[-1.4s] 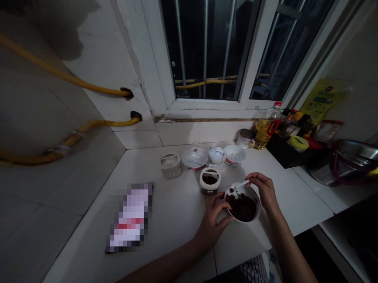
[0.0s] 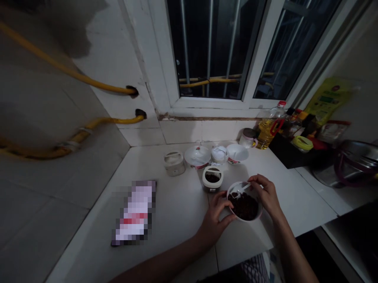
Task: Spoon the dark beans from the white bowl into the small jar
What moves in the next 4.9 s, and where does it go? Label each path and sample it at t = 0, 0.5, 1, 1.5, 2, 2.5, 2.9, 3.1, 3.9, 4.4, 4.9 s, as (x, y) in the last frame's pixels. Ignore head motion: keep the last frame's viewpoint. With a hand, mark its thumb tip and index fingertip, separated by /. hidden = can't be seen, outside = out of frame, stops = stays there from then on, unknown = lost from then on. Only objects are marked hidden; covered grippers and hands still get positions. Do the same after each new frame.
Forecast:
small white plastic spoon: (243, 189) (244, 189) (238, 180) (229, 174) (241, 191) (244, 190) (244, 190) (244, 190) (239, 181) (242, 191) (244, 191)
right hand: (251, 181)/(248, 184) (252, 182)/(249, 185) (250, 174)/(248, 175) (243, 174)/(238, 174) (247, 185)/(243, 186) (252, 183)/(250, 185) (251, 183)/(249, 184) (252, 183)/(249, 184) (253, 175)/(248, 176) (249, 184)/(245, 185) (253, 183)/(250, 185)

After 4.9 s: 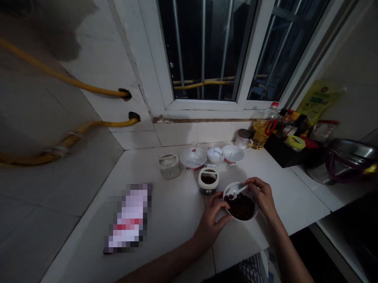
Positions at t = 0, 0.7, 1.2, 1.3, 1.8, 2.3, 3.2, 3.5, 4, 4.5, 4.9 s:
small white plastic spoon: (240, 191) (240, 189) (213, 176) (217, 176) (236, 193) (240, 191) (216, 177) (236, 184) (239, 191) (241, 191) (239, 186)
right hand: (248, 183)/(246, 184) (249, 182)/(247, 184) (227, 177)/(219, 178) (231, 176)/(224, 176) (244, 186)/(239, 187) (248, 183)/(246, 184) (228, 178)/(218, 178) (248, 178)/(242, 178) (246, 184)/(243, 185) (250, 183)/(247, 184) (249, 179)/(247, 180)

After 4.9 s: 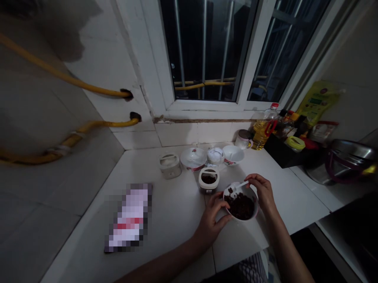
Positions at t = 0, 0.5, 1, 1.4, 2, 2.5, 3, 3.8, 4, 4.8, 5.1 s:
small white plastic spoon: (239, 186) (215, 175) (238, 190) (241, 190) (241, 190) (221, 174) (240, 186) stops
right hand: (248, 179)/(247, 180) (226, 176)/(219, 176) (245, 184)/(241, 186) (249, 181)/(245, 183) (249, 182)/(247, 184) (234, 172)/(229, 173) (251, 180)/(247, 180) (248, 179)/(247, 180) (247, 178)/(246, 179) (247, 181)/(246, 182) (248, 181)/(247, 182)

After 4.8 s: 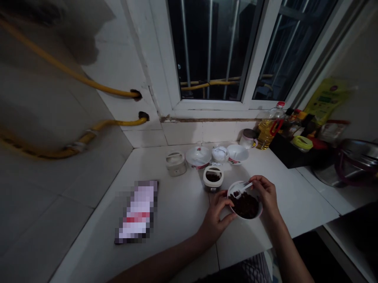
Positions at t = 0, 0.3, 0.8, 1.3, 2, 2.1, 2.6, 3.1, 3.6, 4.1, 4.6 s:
small white plastic spoon: (243, 189) (245, 187) (243, 180) (221, 173) (238, 188) (239, 185) (238, 185) (239, 188) (239, 195) (242, 185) (226, 171)
right hand: (251, 180)/(251, 181) (252, 180)/(251, 181) (253, 172)/(251, 173) (233, 174)/(226, 175) (239, 179)/(238, 183) (242, 176)/(240, 179) (243, 179)/(239, 181) (245, 178)/(242, 180) (242, 183)/(239, 185) (247, 176)/(245, 177) (238, 167)/(234, 168)

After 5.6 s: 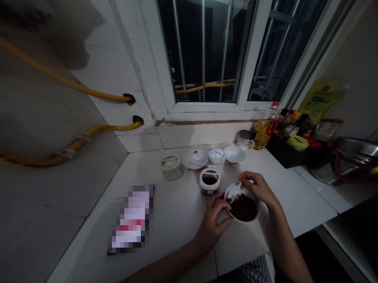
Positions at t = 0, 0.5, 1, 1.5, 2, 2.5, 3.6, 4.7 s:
small white plastic spoon: (237, 188) (238, 188) (237, 191) (236, 183) (217, 178) (238, 191) (232, 179) (235, 192)
right hand: (239, 179)/(238, 182) (241, 177)/(240, 180) (240, 180)/(239, 183) (244, 174)/(241, 174) (229, 179)/(223, 180) (242, 180)/(237, 183) (241, 173)/(241, 174) (238, 183)/(234, 185)

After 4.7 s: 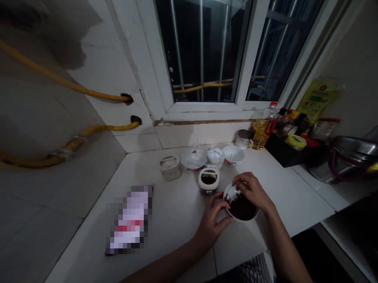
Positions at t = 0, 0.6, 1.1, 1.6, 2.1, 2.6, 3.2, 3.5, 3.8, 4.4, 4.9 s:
small white plastic spoon: (234, 191) (238, 186) (222, 173) (240, 182) (235, 191) (239, 188) (228, 173) (218, 176) (237, 180) (235, 189) (238, 185)
right hand: (238, 182)/(233, 185) (245, 175)/(242, 176) (237, 168)/(234, 169) (249, 173)/(245, 175) (240, 183)/(235, 186) (246, 177)/(243, 179) (241, 169)/(237, 170) (231, 178)/(224, 178) (247, 172)/(243, 174) (241, 182)/(236, 185) (246, 177)/(243, 178)

